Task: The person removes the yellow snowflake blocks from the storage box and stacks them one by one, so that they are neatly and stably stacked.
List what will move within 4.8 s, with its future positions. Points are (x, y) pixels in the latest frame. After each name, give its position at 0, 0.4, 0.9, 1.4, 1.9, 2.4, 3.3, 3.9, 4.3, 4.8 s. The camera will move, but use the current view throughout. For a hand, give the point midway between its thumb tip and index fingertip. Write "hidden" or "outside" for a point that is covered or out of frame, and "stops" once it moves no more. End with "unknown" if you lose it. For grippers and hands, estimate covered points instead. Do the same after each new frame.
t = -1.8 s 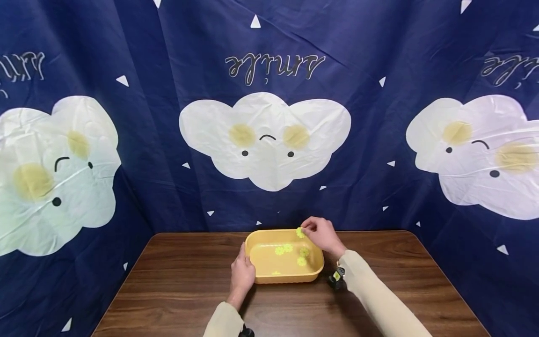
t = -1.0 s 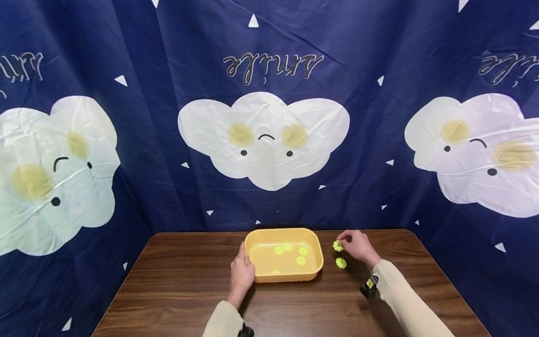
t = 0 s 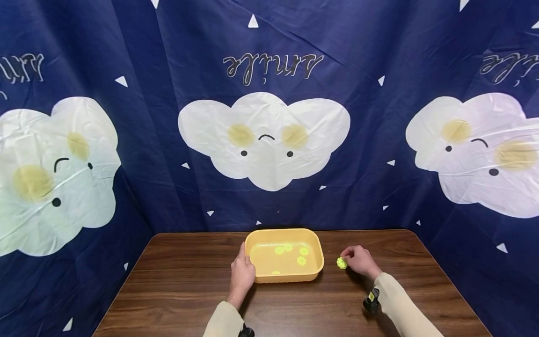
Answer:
yellow snowflake block: (279, 250) (279, 250) (279, 250) (279, 250) (279, 250) (279, 250) (277, 249) (279, 249) (301, 232) (331, 234)
right hand: (338, 260) (337, 261) (335, 256) (302, 232) (272, 245) (272, 255) (270, 254) (276, 246) (296, 230) (326, 233)

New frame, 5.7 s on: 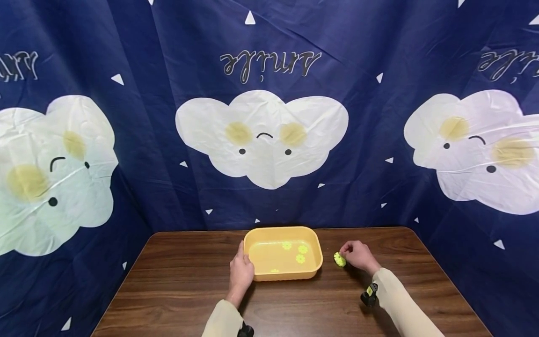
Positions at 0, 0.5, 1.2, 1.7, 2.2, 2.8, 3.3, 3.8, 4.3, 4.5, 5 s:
yellow snowflake block: (286, 245) (286, 245) (286, 245) (286, 245) (286, 245) (286, 245) (286, 245) (287, 250) (305, 234) (318, 235) (331, 243)
right hand: (336, 256) (338, 258) (335, 254) (314, 231) (281, 238) (279, 248) (279, 250) (281, 248) (298, 234) (309, 232) (325, 241)

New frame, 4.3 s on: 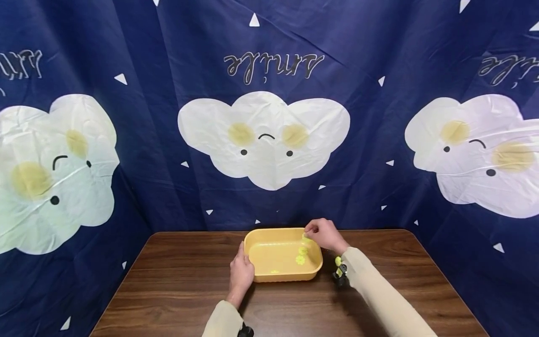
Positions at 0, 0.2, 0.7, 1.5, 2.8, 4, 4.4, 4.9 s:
yellow snowflake block: (306, 235) (318, 236) (331, 244) (339, 260) stops
right hand: (299, 235) (310, 234) (325, 243) (335, 258) (337, 257) (292, 258) stops

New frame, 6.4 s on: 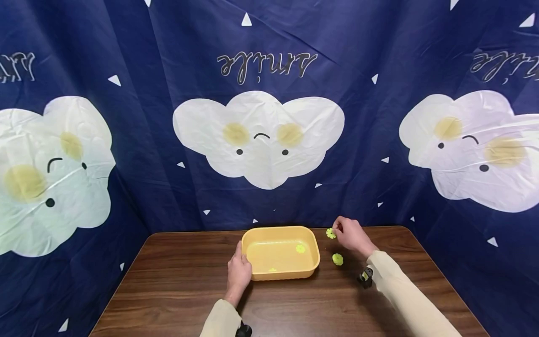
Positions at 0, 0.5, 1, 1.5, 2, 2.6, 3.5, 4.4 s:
yellow snowflake block: (331, 233) (337, 254) (337, 256) stops
right hand: (328, 231) (335, 252) (336, 256) (335, 257) (332, 251) (292, 236) (291, 248) (291, 246)

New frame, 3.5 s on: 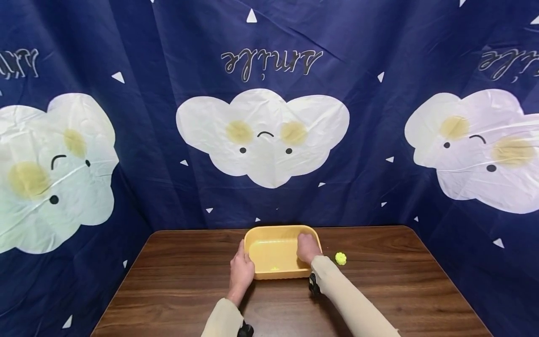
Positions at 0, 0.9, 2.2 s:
right hand: (294, 247) (294, 245) (338, 249)

